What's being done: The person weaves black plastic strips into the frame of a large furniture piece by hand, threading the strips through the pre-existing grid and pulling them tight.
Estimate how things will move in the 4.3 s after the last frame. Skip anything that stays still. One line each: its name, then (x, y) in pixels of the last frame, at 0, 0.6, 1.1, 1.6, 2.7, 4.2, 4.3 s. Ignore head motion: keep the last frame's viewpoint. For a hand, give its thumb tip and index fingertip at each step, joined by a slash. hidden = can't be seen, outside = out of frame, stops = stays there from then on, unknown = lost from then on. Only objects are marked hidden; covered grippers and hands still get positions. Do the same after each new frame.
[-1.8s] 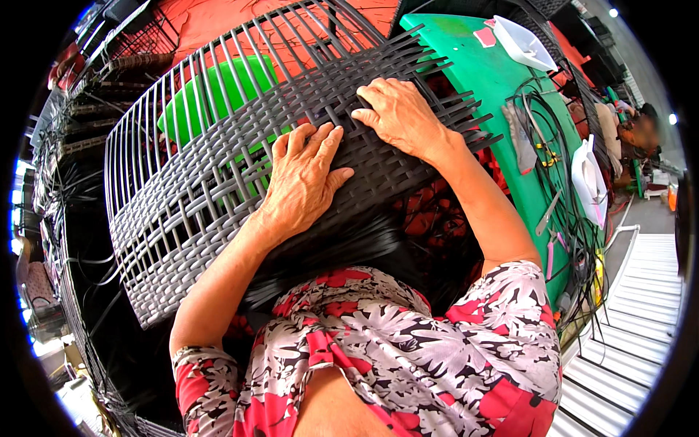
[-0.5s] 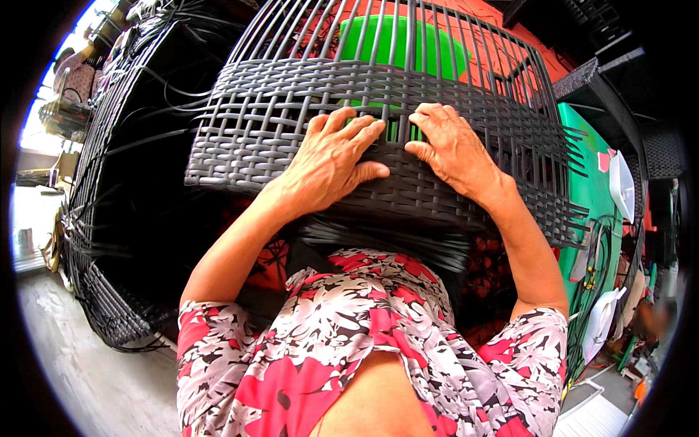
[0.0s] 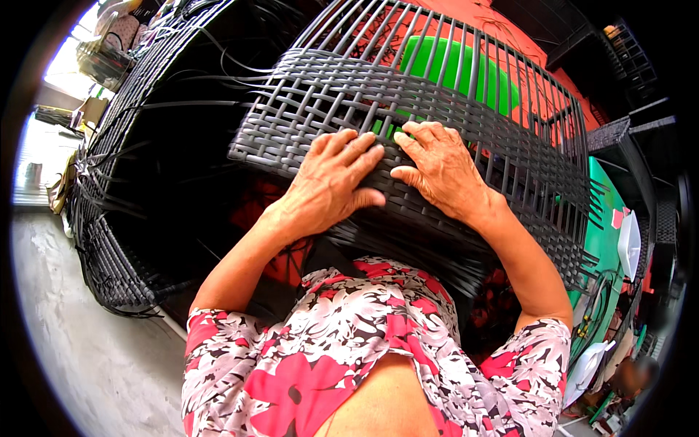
left hand: (382, 197)/(377, 146) (306, 106)/(308, 99) (301, 114)/(285, 81) (304, 102)/(300, 78) (403, 234)/(433, 154) (469, 193)/(488, 152) (507, 168)/(524, 145)
right hand: (394, 172)/(403, 135) (393, 158)/(399, 126) (394, 155)/(401, 124) unknown

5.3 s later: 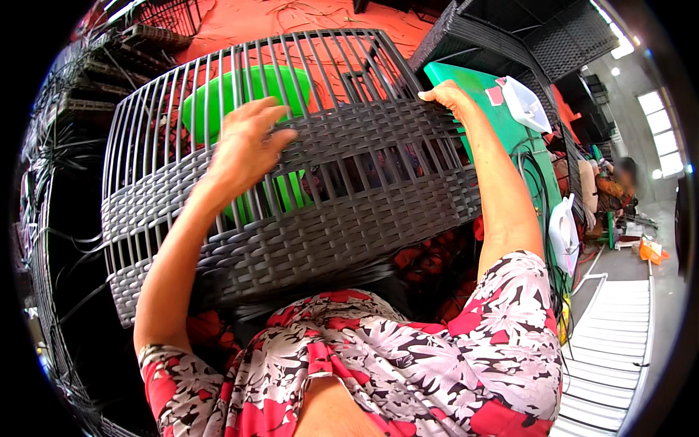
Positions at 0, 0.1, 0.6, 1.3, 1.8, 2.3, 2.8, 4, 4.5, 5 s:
left hand: (284, 132)/(284, 107) (214, 138)/(208, 120) (106, 206)/(103, 198) (108, 199)/(108, 192) (114, 187)/(118, 184) (111, 192)/(111, 181) (113, 187)/(112, 180) (74, 194)/(84, 174) (322, 284)/(333, 271) (340, 293)/(338, 286)
right hand: (418, 94)/(428, 97) (423, 97)/(437, 95) (421, 94)/(426, 93) (432, 92)/(435, 96) (432, 91)/(431, 97) (433, 94)/(432, 96) (434, 92)/(432, 95) (425, 143)/(418, 131) (343, 272)/(342, 261) (350, 287)/(353, 283)

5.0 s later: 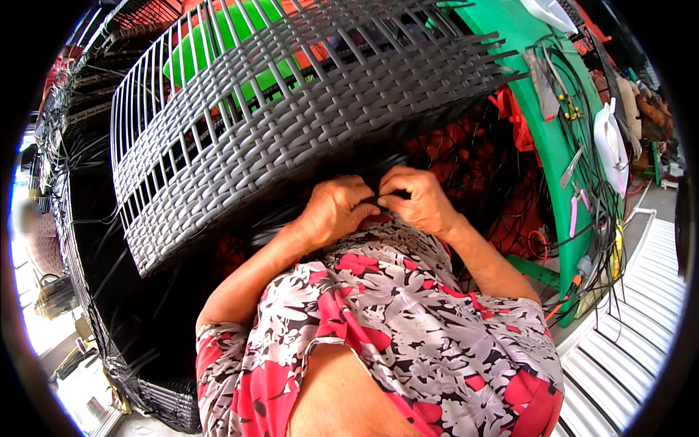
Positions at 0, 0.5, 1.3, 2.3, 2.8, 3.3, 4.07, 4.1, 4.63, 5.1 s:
pair of black plastic weaving strips: (375, 197) (366, 198) (376, 188) (372, 135) (413, 121) (397, 135) (399, 136) (403, 136) (378, 106) (388, 123)
left hand: (372, 210)/(369, 201) (347, 201)/(347, 194) (331, 198)/(338, 187) (270, 150)/(277, 130) (406, 115)/(413, 101) (355, 60)/(374, 71) (385, 133)/(406, 139) (380, 132)/(403, 134) (333, 85)/(388, 60) (356, 106)/(365, 85)
right hand: (383, 201)/(387, 196) (386, 209)/(379, 189) (406, 192)/(413, 195) (436, 146)/(436, 135) (443, 139)/(438, 137) (445, 183)/(444, 175) (372, 50)/(365, 56) (373, 55)/(367, 60) (379, 99)/(378, 95) (411, 138)/(423, 140)

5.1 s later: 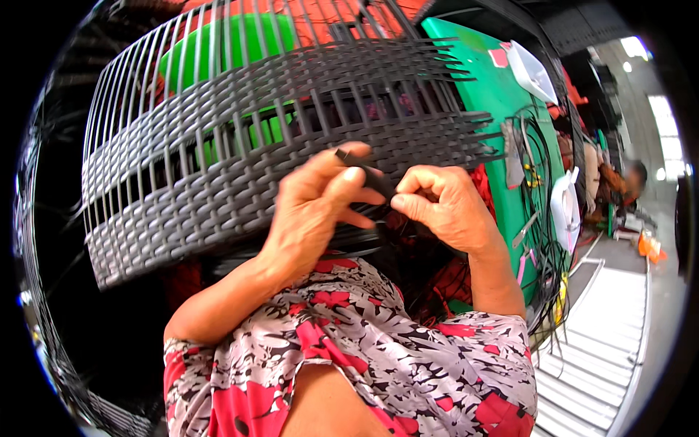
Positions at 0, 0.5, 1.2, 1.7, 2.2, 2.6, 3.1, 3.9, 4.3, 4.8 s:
pair of black plastic weaving strips: (381, 187) (400, 213) (409, 178) (420, 171) (437, 103) (431, 105) (423, 87) (400, 82) (372, 102) (361, 89)
left hand: (362, 169)/(368, 147) (380, 200)/(377, 205) (393, 166)/(396, 163) (411, 169)/(415, 165) (415, 105)/(404, 102) (413, 108)/(409, 102) (416, 85)/(416, 79) (388, 87)/(386, 87) (349, 109)/(353, 100) (358, 88)/(354, 91)
right hand: (396, 202)/(406, 205) (419, 226)/(429, 221) (420, 190)/(415, 189) (428, 177)/(423, 176) (455, 108)/(463, 109) (449, 104)/(450, 110) (431, 94)/(422, 91) (410, 87)/(406, 72) (393, 98)/(396, 99) (365, 94)/(358, 93)

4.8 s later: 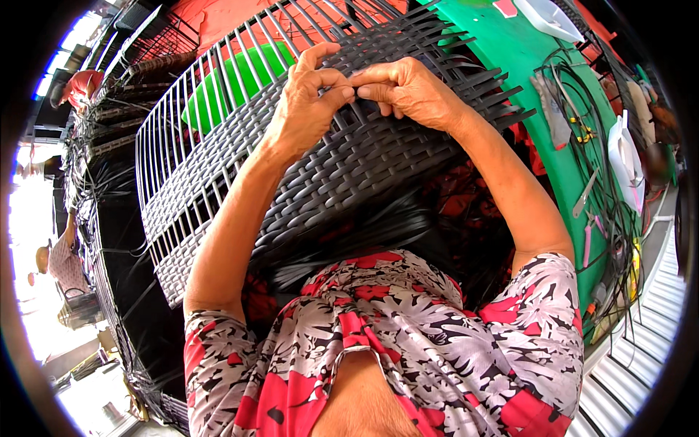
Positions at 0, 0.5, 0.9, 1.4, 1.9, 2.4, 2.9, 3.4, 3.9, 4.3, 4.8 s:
pair of black plastic weaving strips: (355, 92) (344, 118) (312, 110) (315, 130) (301, 113) (291, 136) (293, 142) (278, 132) (284, 141) (287, 138) (306, 144)
left hand: (352, 92)/(351, 96) (337, 123)/(337, 121) (307, 108)/(306, 109) (306, 134)/(307, 130) (294, 112)/(295, 116) (281, 158)/(281, 145) (288, 150)/(287, 145) (261, 141)/(263, 136) (266, 145)/(268, 139) (272, 138)/(277, 134) (298, 149)/(297, 146)
right hand: (358, 96)/(354, 96) (350, 110)/(348, 107) (318, 112)/(317, 112) (319, 126)/(319, 118) (303, 112)/(298, 111) (302, 127)/(302, 124) (299, 136)/(300, 133) (291, 123)/(292, 118) (313, 132)/(310, 129) (308, 133)/(306, 131) (310, 135)/(314, 136)

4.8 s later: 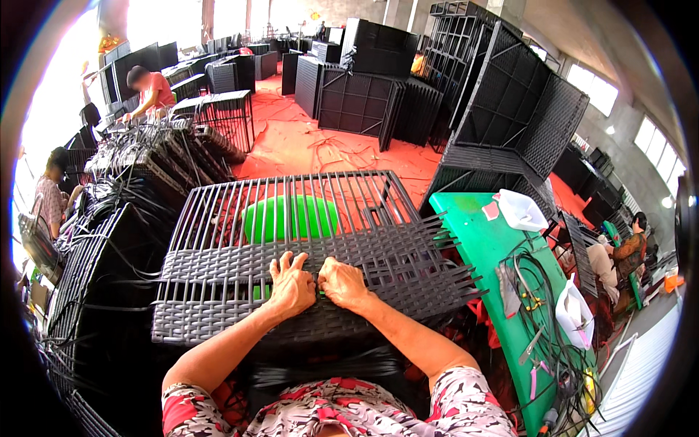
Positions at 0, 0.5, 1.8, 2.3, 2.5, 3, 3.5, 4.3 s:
pair of black plastic weaving strips: (317, 286) (304, 268) (309, 263) (311, 272) (302, 273) (299, 278) stops
left hand: (310, 287)/(309, 285) (286, 264)/(287, 263) (258, 271)/(261, 269) (280, 288)/(286, 277) (285, 285)/(287, 276) stops
right hand: (323, 281)/(325, 283) (320, 266)/(320, 256) (303, 253)/(299, 254) (303, 261)/(303, 261) (307, 272)/(308, 269) (305, 279)/(306, 276) (304, 279)/(303, 280) (298, 277)/(299, 272)

